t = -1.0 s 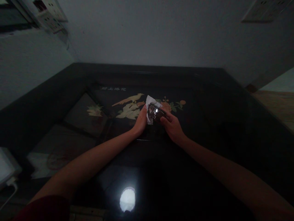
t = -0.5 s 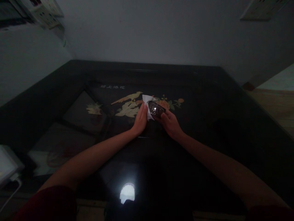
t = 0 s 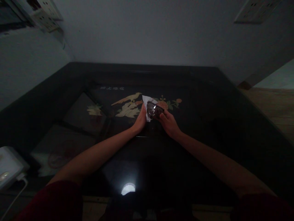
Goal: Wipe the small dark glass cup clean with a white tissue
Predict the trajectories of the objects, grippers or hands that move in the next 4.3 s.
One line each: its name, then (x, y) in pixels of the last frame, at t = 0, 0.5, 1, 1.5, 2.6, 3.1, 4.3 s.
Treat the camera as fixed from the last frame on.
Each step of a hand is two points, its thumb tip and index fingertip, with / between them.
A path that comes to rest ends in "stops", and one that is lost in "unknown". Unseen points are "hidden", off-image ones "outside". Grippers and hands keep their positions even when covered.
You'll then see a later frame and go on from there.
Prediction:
right hand: (160, 114)/(156, 108) (160, 111)/(158, 108) (154, 117)/(156, 108) (160, 113)/(156, 108) (155, 117)/(154, 109) (157, 116)/(155, 110) (156, 119)/(156, 109)

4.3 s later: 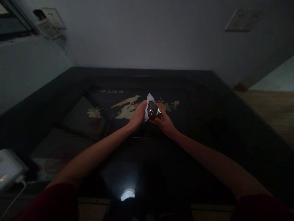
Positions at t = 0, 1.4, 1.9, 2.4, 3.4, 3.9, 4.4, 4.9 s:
small dark glass cup: (154, 111) (155, 114) (155, 114) (153, 113) (153, 114) (156, 115) (152, 113) (157, 117)
white tissue: (149, 104) (151, 109) (149, 108) (146, 105) (145, 106) (152, 114) (145, 107) (154, 115)
left hand: (146, 101)/(151, 106) (150, 107)/(156, 105) (148, 105)/(154, 104) (143, 104)/(151, 106) (144, 104)/(150, 106) (152, 112)/(157, 108) (145, 101)/(151, 107) (154, 112)/(158, 108)

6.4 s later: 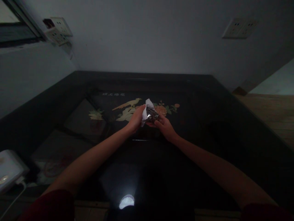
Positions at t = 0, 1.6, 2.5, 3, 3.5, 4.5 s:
small dark glass cup: (153, 115) (152, 117) (151, 117) (158, 119) (151, 117) (151, 116)
white tissue: (146, 110) hidden hidden (154, 119) (144, 111) (144, 111)

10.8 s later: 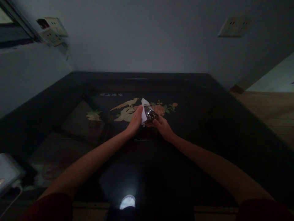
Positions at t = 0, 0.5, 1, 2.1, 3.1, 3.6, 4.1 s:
small dark glass cup: (151, 115) (157, 118) (151, 115) (151, 117) (151, 116) (154, 118) (151, 117)
white tissue: (144, 111) (153, 117) hidden (143, 112) (143, 111) (149, 116) (145, 112)
left hand: (142, 106)/(149, 107) (152, 117)/(157, 110) unknown

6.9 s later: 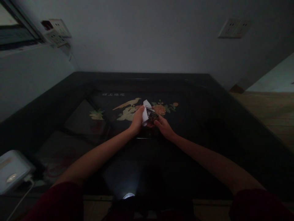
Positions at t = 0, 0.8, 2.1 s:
small dark glass cup: (153, 116) (156, 116) (163, 117)
white tissue: (146, 112) (150, 113) (157, 119)
left hand: (144, 105)/(150, 108) (148, 110)/(154, 108) (157, 120)/(160, 108)
right hand: (153, 120)/(151, 119) (156, 117)/(152, 113) (166, 108)/(157, 110)

